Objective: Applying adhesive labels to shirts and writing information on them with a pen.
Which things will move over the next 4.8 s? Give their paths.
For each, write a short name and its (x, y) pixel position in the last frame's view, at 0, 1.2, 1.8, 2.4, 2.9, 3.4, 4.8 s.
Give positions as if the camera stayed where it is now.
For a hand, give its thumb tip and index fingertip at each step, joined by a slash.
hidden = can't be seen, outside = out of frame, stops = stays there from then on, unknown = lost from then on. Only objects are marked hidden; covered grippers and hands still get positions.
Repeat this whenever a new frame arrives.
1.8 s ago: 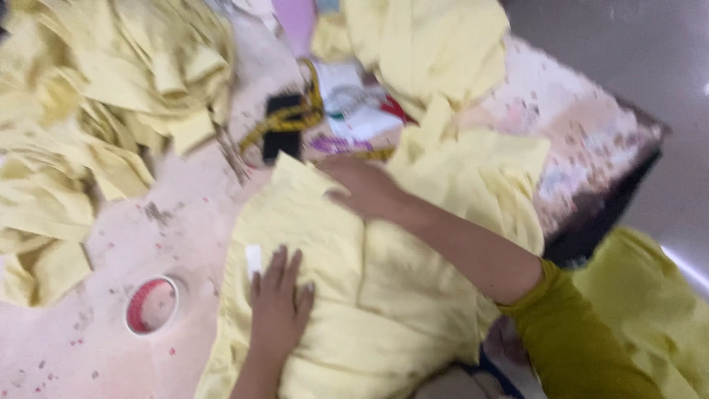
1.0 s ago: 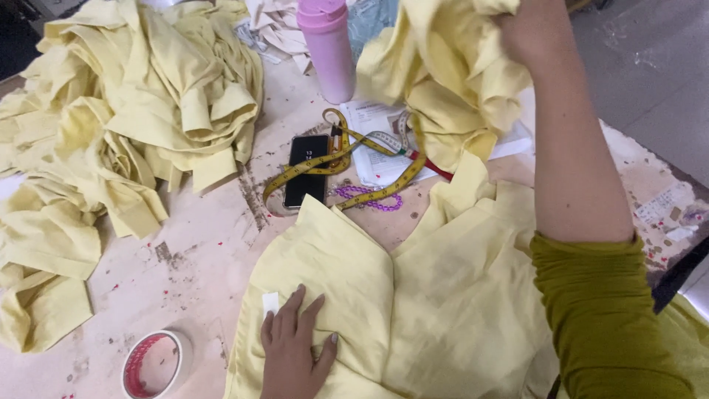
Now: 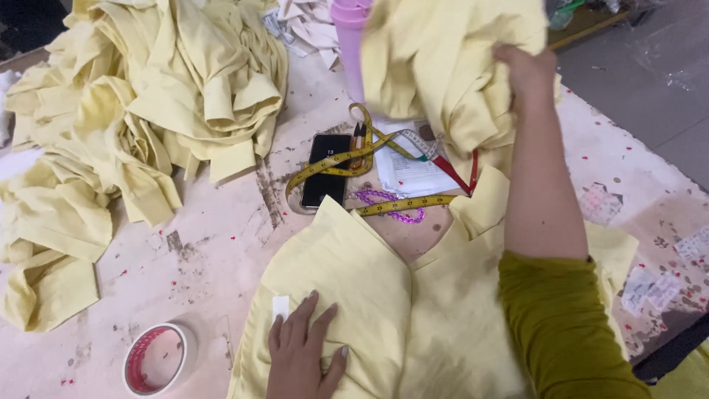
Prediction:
bundle of yellow shirts: (454, 67) (490, 58) (462, 86) (235, 218) (272, 226) (273, 226) (378, 112)
stack of printed papers: (415, 161) (415, 161) (415, 161) (415, 161) (463, 132) (457, 128) (450, 149)
left hand: (344, 349)/(333, 308) (346, 343)/(337, 304) (345, 344)/(331, 298) (247, 236)/(268, 212) (245, 248)/(263, 229) (244, 326)/(261, 309) (316, 272)/(290, 217)
right hand: (492, 49)/(514, 44) outside/(561, 6) (480, 107)/(510, 97) (302, 193)/(315, 187) (421, 138)/(432, 113) (452, 130)/(465, 115) (390, 176)/(415, 134)

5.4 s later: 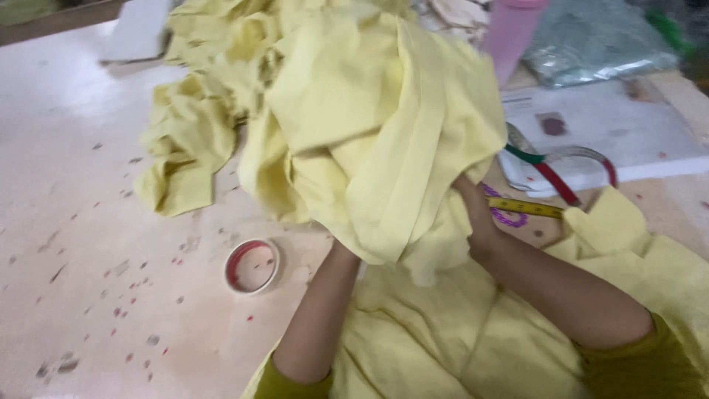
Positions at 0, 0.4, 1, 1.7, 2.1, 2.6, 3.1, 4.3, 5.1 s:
yellow shirt with white label: (482, 332) (488, 321) (488, 317) (491, 325) (487, 333) (466, 362) (461, 379) stops
bundle of yellow shirts: (377, 127) (658, 83) (645, 91) (571, 111) stops
left hand: (441, 212)/(418, 177) (405, 211)/(396, 182) (416, 222)/(399, 200) (417, 226)/(404, 210) (390, 220)/(375, 193) (384, 296)/(370, 260) (384, 320)/(370, 283) (354, 304)/(345, 264) (354, 328)/(343, 286)
right hand: (449, 183)/(499, 166) (678, 130)/outside (640, 115)/outside (429, 190)/(423, 170) (469, 190)/(456, 161) (405, 277)/(406, 242) (408, 298)/(407, 262) (359, 288)/(359, 248) (376, 314)/(372, 270)

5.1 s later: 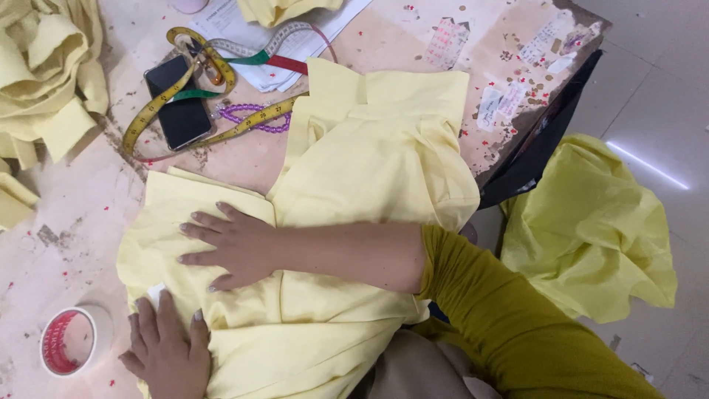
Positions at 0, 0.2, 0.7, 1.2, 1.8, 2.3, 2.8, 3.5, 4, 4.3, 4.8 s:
black fabric pouch: (545, 139) (545, 139) (545, 139) (545, 139) (535, 135) (531, 136) (531, 136) (542, 137) (550, 128) (549, 135) (554, 126)
left hand: (199, 314)/(160, 292) (199, 316)/(162, 293) (316, 233)/(310, 188) (503, 163)/(528, 136) (520, 145)/(524, 127) (510, 155)/(521, 132) (513, 162)/(525, 150) (495, 223)/(507, 175) (484, 229)/(514, 181) (487, 227)/(516, 180) (492, 194)/(504, 166)
right hand: (214, 287)/(180, 256) (216, 287)/(184, 255) (335, 246)/(312, 213) (538, 150)/(529, 139) (531, 143)/(549, 133) (541, 153)/(558, 132) (537, 159)/(540, 154) (539, 170)/(529, 164) (562, 148)/(535, 148) (556, 163)/(534, 149) (561, 153)/(548, 165)

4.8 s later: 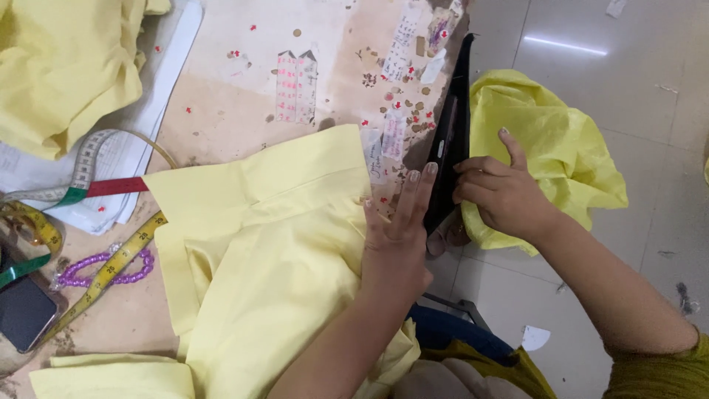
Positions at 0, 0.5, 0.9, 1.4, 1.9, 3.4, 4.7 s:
yellow shirt with white label: (249, 310) (249, 310) (249, 310) (249, 310) (249, 310) (249, 310) outside
yellow measuring tape: (50, 211) (50, 211) (50, 211) (50, 211) (50, 211) (50, 211) (16, 232)
black fabric pouch: (450, 139) (461, 133) (454, 136) (453, 138) (449, 126) (410, 231) hidden
left hand: (409, 256)/(411, 218) (420, 258)/(435, 199) (431, 254)/(414, 209) (432, 254)/(407, 225) (425, 264)/(416, 218) (300, 391)/(260, 342) outside
right hand: (464, 184)/(457, 195) (484, 166)/(450, 164) (463, 173)/(447, 166) (465, 156)/(452, 162) (454, 180)/(445, 166) (320, 274)/(307, 271) (24, 296)/outside

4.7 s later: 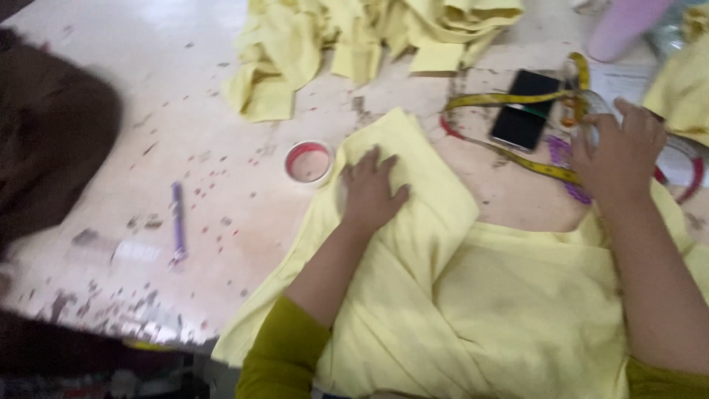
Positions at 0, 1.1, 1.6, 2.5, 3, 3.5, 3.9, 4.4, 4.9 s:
yellow shirt with white label: (465, 283) (439, 313) (455, 306) (498, 330) (503, 326) stops
purple pen with charm: (178, 219) (247, 201) (372, 194) (491, 256) (452, 181) (463, 194) (447, 206) stops
yellow measuring tape: (582, 111) (524, 154) stops
left hand: (407, 189)/(395, 157) (247, 225)/(245, 213) (359, 202)/(356, 172) (402, 291)/(397, 241) (411, 241)/(413, 221) (410, 243)/(407, 213) (408, 248)/(408, 210) stops
right hand: (578, 140)/(591, 123) (331, 218)/(348, 220) (386, 186)/(381, 165) (464, 262)/(467, 236) (439, 175)/(429, 175) (406, 215)/(427, 211) (412, 227)/(426, 225) stops

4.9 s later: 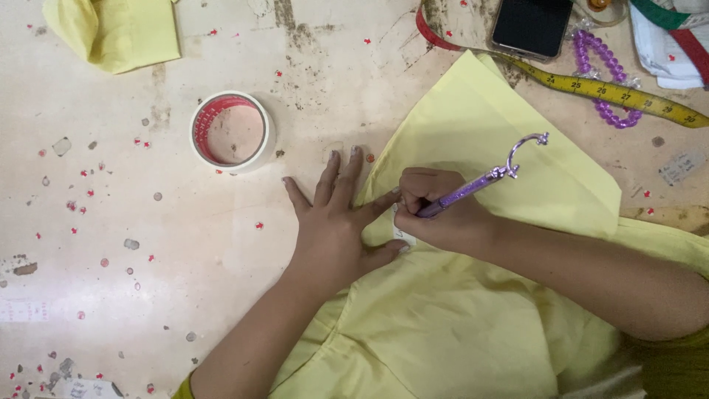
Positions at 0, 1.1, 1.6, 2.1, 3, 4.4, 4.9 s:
purple pen with charm: (463, 192) (522, 165) (513, 165) (471, 173) (475, 171) (478, 166) (519, 165)
right hand: (407, 209)/(426, 209) (435, 157)/(462, 171) (408, 180)/(442, 177) (410, 198)/(435, 193) (410, 189)/(437, 190) (415, 175)/(440, 181) (410, 179)/(441, 179)

